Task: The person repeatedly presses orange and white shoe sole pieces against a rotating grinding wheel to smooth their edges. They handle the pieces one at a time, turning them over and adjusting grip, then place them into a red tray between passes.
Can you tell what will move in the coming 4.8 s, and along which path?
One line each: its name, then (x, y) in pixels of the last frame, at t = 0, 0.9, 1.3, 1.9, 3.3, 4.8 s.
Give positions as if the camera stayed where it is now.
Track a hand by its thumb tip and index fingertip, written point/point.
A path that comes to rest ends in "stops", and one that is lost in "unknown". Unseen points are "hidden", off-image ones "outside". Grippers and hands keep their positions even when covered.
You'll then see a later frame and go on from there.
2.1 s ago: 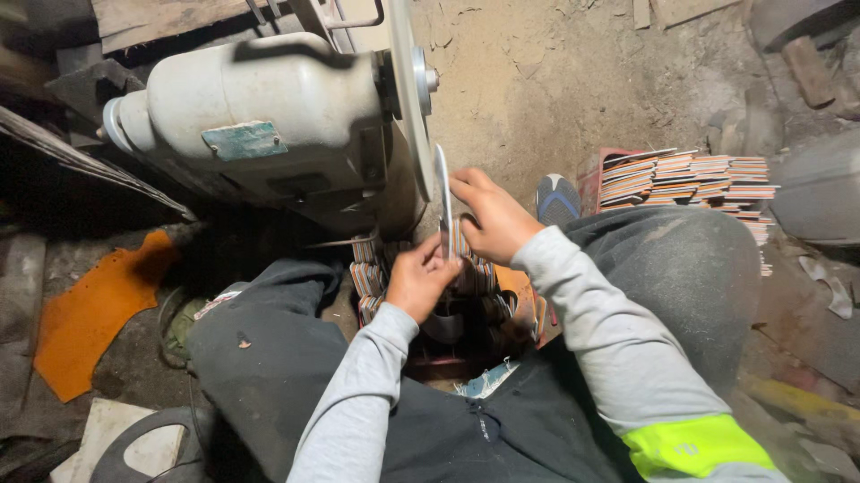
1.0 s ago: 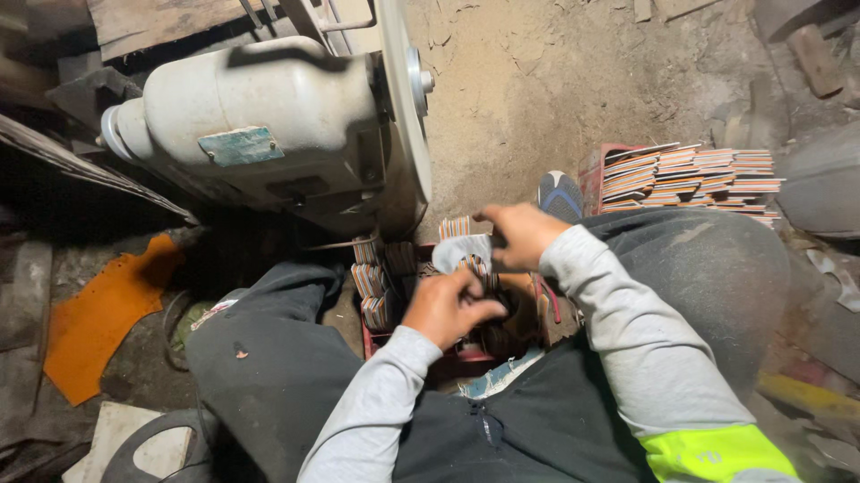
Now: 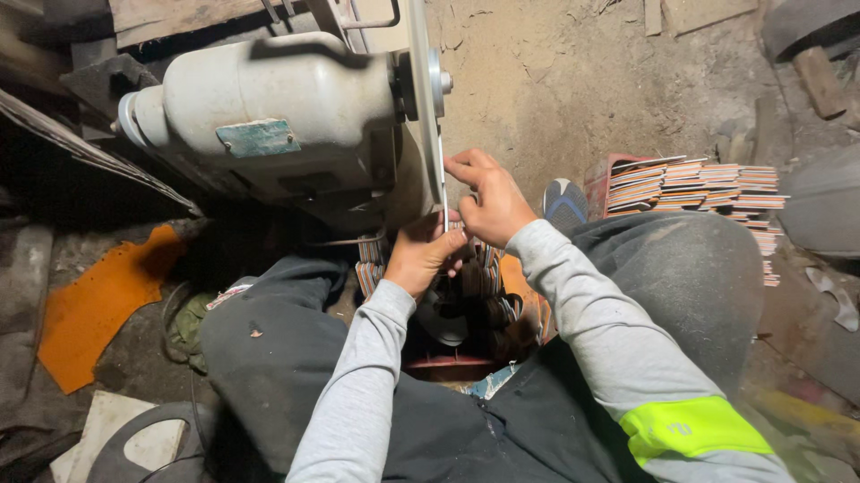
white curved sole piece: (442, 185) (439, 187) (456, 241) (441, 185) (476, 244) (444, 182)
left hand: (464, 232)/(461, 221) (461, 242)/(457, 222) (473, 303)/(446, 254) (466, 231)/(462, 225) (441, 289)/(438, 233) (461, 246)/(465, 227)
right hand: (469, 198)/(442, 160) (462, 195)/(437, 162) (484, 261)/(468, 245) (462, 190)/(437, 161) (499, 219)/(479, 213) (471, 206)/(445, 168)

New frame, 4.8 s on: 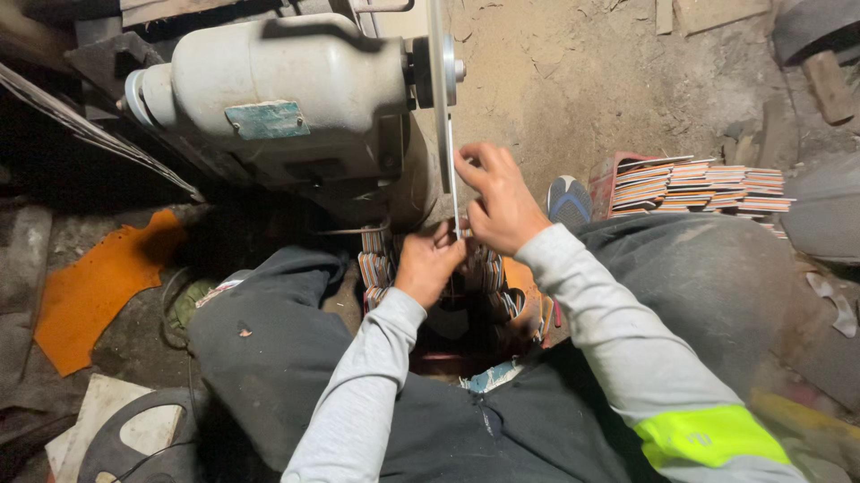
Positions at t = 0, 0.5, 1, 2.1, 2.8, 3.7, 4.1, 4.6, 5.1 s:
white curved sole piece: (453, 177) (497, 226) (497, 237) (465, 261) (433, 270) (446, 265) (477, 269) (470, 264) hidden
orange sole piece: (519, 278) (519, 278) (519, 278) (460, 277) (430, 285) (453, 276) (490, 274) (485, 260) hidden
left hand: (467, 242)/(472, 224) (464, 272)/(456, 243) (466, 253)/(453, 243) (462, 243)/(454, 253) (408, 236)/(422, 233) (438, 250)/(418, 249) (438, 253)/(421, 235) (461, 268)/(448, 243) (468, 285)/(455, 260)
right hand: (480, 203)/(456, 162) (535, 214)/(522, 167) (517, 262)/(513, 243) (474, 294)/(481, 270) (450, 295)/(437, 263) (454, 285)/(457, 268) (490, 243)/(484, 232) (488, 241)/(486, 228) (473, 315)/(471, 304)

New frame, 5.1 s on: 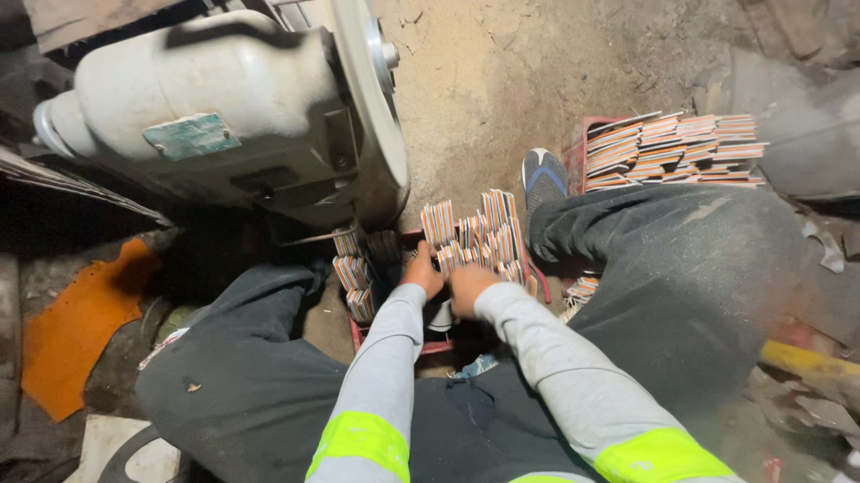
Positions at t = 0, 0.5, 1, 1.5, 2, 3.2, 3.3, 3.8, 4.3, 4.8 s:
white curved sole piece: (441, 318) (404, 285) (413, 246) (415, 190) (399, 165) (398, 179) (398, 181) (407, 180) (396, 177) (414, 190)
left hand: (451, 273)/(434, 250) (377, 284)/(367, 282) (404, 291)/(380, 266) (434, 249)/(426, 222) (418, 215)/(413, 198) (422, 234)/(419, 206) (421, 241)/(417, 211) (429, 245)/(419, 216) (418, 238)/(423, 222) (434, 258)/(421, 226)
right hand: (457, 303)/(454, 293) (415, 308)/(415, 304) (408, 278)/(427, 256) (426, 211)/(418, 168) (424, 177)/(397, 139) (425, 174)/(395, 142) (425, 183)/(394, 148) (435, 192)/(407, 156) (422, 194)/(393, 149) (434, 203)/(411, 187)

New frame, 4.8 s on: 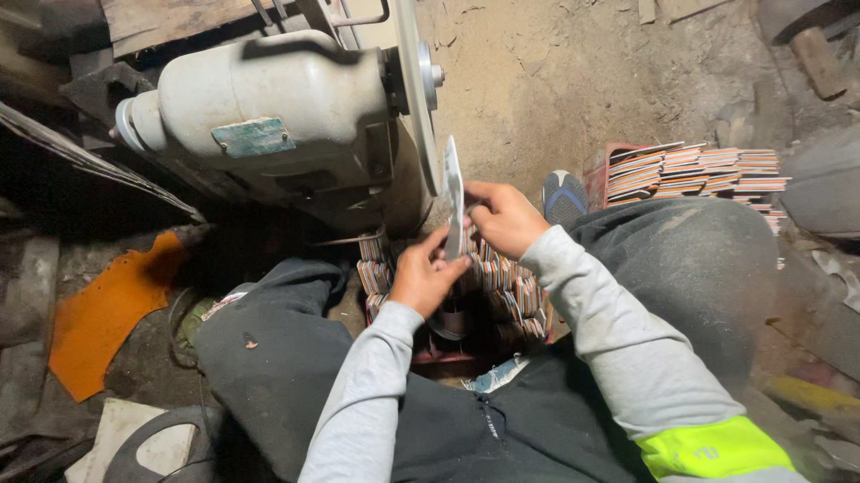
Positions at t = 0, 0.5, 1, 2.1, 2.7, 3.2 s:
white curved sole piece: (454, 197) (439, 186) (453, 192) (471, 243) (443, 183) (439, 204)
left hand: (467, 263)/(455, 233) (457, 245)/(456, 219) (462, 258)/(452, 229) (496, 293)/(465, 261) (462, 221)/(460, 207) (462, 252)/(461, 238)
right hand: (472, 210)/(451, 194) (462, 208)/(439, 166) (477, 216)/(452, 180) (495, 245)/(479, 215) (474, 180)/(441, 149) (472, 208)/(441, 182)

